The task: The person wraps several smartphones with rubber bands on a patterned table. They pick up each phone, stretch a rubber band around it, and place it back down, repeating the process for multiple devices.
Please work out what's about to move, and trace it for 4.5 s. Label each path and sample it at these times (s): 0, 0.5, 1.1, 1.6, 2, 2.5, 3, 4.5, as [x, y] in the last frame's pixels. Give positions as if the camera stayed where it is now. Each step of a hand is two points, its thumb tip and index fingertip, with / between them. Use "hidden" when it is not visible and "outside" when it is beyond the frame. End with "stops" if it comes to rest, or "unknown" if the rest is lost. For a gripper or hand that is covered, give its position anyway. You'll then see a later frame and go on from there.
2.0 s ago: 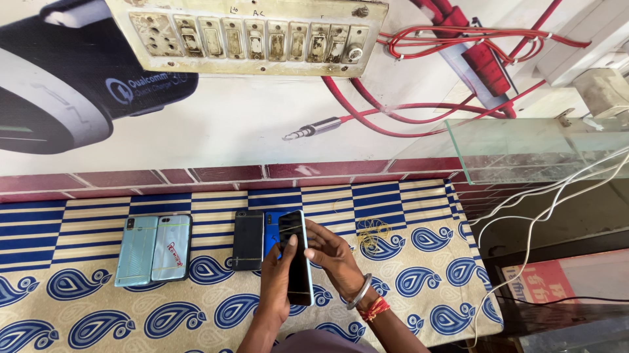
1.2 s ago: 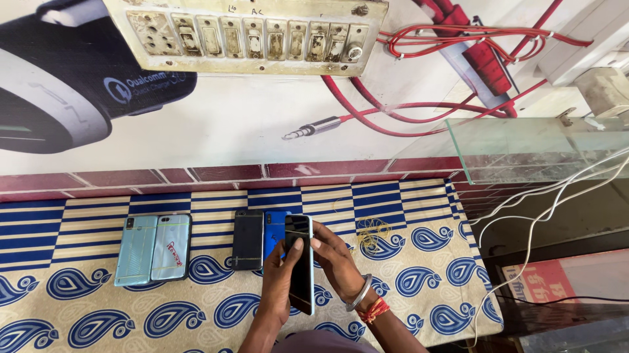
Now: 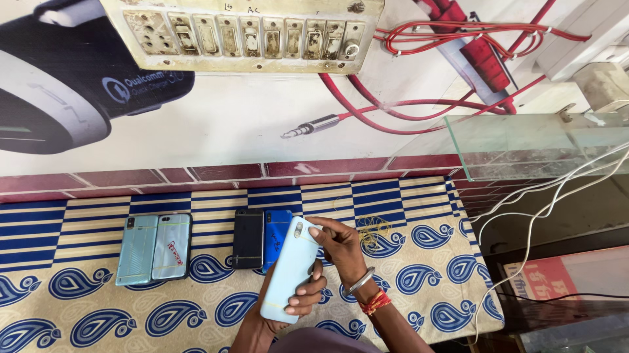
light blue smartphone with black screen: [292, 270] [289, 268] [307, 270] [317, 280] [329, 278] [330, 277] [327, 273] [325, 274]
yellow rubber band: hidden hidden hidden hidden [359, 246] [351, 252] [347, 257] [345, 257]
left hand: [292, 252]/[313, 276] [291, 250]/[310, 275] [294, 253]/[308, 259] [318, 274]/[320, 266] [322, 253]/[327, 262] [333, 267]/[334, 262] [332, 260]/[326, 256] [329, 263]/[321, 256]
right hand: [312, 233]/[308, 220] [317, 231]/[309, 226] [306, 256]/[299, 246] [331, 275]/[326, 263] [350, 261]/[352, 249] [346, 264]/[343, 259] [335, 266]/[333, 261] [347, 255]/[348, 255]

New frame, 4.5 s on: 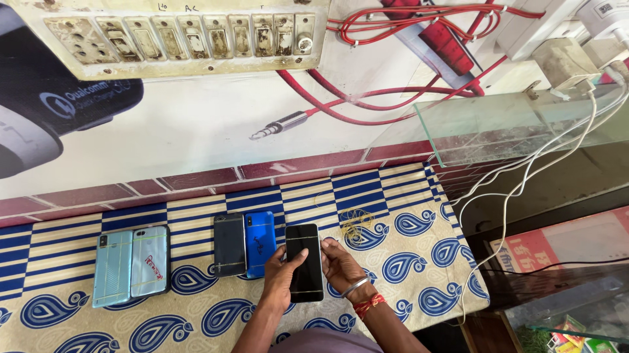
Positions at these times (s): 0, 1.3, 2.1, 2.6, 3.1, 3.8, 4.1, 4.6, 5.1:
light blue smartphone with black screen: [305, 263] [299, 265] [303, 265] [297, 261] [298, 260] [298, 264] [293, 267] [296, 262] [294, 259]
yellow rubber band: [323, 245] [314, 244] [319, 243] [319, 241] [319, 238] [321, 252] [318, 250] [309, 239] [306, 234]
left hand: [307, 252]/[300, 246] [293, 246]/[303, 248] [298, 249]/[301, 243] [296, 246]/[297, 241] [296, 246]/[299, 239] [300, 250]/[300, 239] [299, 256]/[293, 242] [301, 252]/[297, 240] [298, 248]/[295, 239]
right hand: [325, 243]/[326, 243] [314, 243]/[315, 245] [315, 245]/[312, 245] [327, 238]/[325, 236] [323, 240]/[323, 229] [319, 231]/[311, 240] [314, 234]/[305, 233] [301, 240]/[297, 227] [299, 241]/[296, 226]

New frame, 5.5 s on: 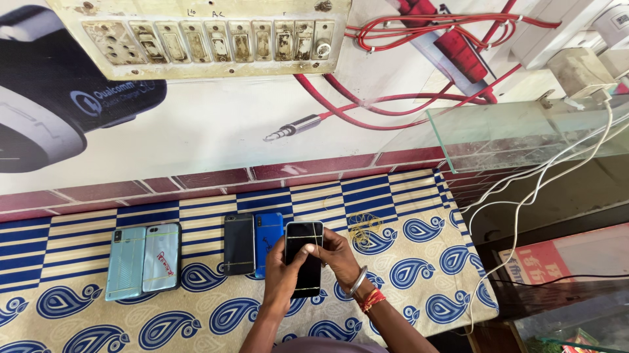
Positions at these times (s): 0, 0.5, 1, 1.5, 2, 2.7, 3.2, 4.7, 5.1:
light blue smartphone with black screen: [304, 259] [292, 247] [287, 238] [282, 230] [286, 236] [291, 237] [290, 238] [288, 244] [289, 246]
yellow rubber band: [316, 238] [301, 236] [297, 233] [292, 227] [295, 231] [299, 231] [297, 232] [296, 242] [297, 244]
left hand: [310, 247]/[306, 239] [293, 233]/[291, 231] [287, 224]/[285, 221] [282, 215]/[281, 217] [286, 222]/[285, 220] [291, 222]/[291, 222] [290, 222]/[289, 223] [290, 229]/[286, 225] [291, 230]/[289, 226]
right hand: [310, 248]/[308, 236] [298, 257]/[296, 245] [299, 259]/[294, 250] [298, 263]/[295, 262] [299, 254]/[297, 255] [302, 252]/[298, 255] [303, 253]/[300, 258] [299, 284]/[295, 274] [299, 287]/[293, 271]

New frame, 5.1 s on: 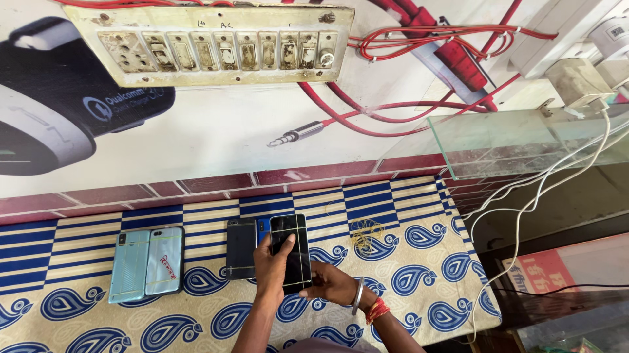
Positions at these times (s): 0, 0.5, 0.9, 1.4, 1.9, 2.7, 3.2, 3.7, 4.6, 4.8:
light blue smartphone with black screen: [291, 254] [296, 256] [312, 262] [316, 267] [326, 276] [355, 279] [362, 274] [360, 273] [357, 269] [355, 269]
yellow rubber band: [300, 252] [305, 252] [314, 256] [325, 261] [334, 271] [364, 276] [370, 268] [368, 267] stops
yellow rubber band: hidden hidden hidden hidden hidden hidden [348, 234] [329, 241] [332, 259] [332, 262]
left hand: [294, 238]/[291, 234] [296, 242]/[294, 237] [311, 250]/[311, 251] [312, 232]/[310, 228] [325, 238]/[321, 238] [334, 236]/[343, 229] [335, 253]/[353, 230] [326, 260]/[334, 248] [336, 261]/[341, 263] [338, 264]/[343, 266]
right hand: [301, 296]/[295, 279] [301, 285]/[297, 265] [308, 264]/[310, 248] [328, 254]/[316, 249] [319, 276]/[316, 268] [353, 275]/[352, 272] [360, 269]/[357, 268] [358, 269]/[356, 269] [361, 261]/[354, 259] [360, 261]/[352, 259]

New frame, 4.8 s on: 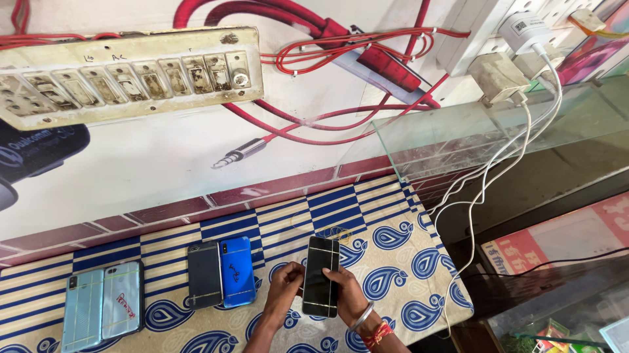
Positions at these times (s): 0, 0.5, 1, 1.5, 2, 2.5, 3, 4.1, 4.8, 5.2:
light blue smartphone with black screen: [321, 277] [316, 280] [313, 278] [314, 274] [318, 273] [315, 274] [307, 287] [302, 288] [304, 288] [310, 281]
yellow rubber band: [330, 272] [325, 276] [322, 275] [323, 272] [327, 271] [324, 272] [315, 282] [311, 283] [313, 285] [318, 279]
yellow rubber band: [299, 272] [296, 272] [292, 275] [295, 260] [299, 256] [295, 254] [290, 252] [286, 254] [293, 260] [302, 261]
left hand: [304, 273]/[311, 274] [294, 270]/[300, 273] [286, 274]/[289, 281] [291, 259]/[296, 244] [304, 259]/[297, 242] [302, 257]/[297, 241] [295, 247]/[293, 252] [292, 252]/[292, 259] [301, 269]/[295, 269] [310, 278]/[299, 275]
right hand: [324, 268]/[319, 267] [320, 270]/[310, 265] [315, 268]/[309, 267] [317, 264]/[308, 261] [319, 263]/[310, 259] [314, 265]/[309, 262] [301, 283]/[298, 273] [306, 273]/[294, 275] [306, 273]/[299, 279] [313, 266]/[305, 271]

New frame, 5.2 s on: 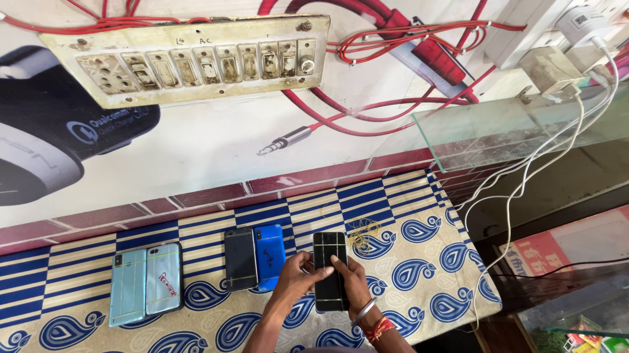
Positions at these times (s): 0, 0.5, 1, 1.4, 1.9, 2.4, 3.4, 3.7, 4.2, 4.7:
light blue smartphone with black screen: [331, 272] [339, 263] [338, 262] [337, 263] [335, 265] [329, 264] [335, 260] [335, 261] [334, 262] [330, 259]
left hand: [332, 269]/[320, 266] [340, 290]/[326, 279] [338, 284]/[328, 285] [337, 282]/[328, 282] [334, 279]/[327, 279] [331, 268]/[318, 263] [326, 278]/[323, 272] [322, 295]/[322, 278] [328, 303]/[322, 278] [324, 297]/[320, 271]
right hand: [334, 257]/[326, 262] [346, 251]/[336, 255] [346, 249]/[336, 253] [343, 250]/[333, 254] [341, 251]/[332, 255] [336, 250]/[326, 254] [342, 248]/[332, 251] [341, 249]/[332, 252] [340, 249]/[331, 253] [332, 247]/[327, 249]

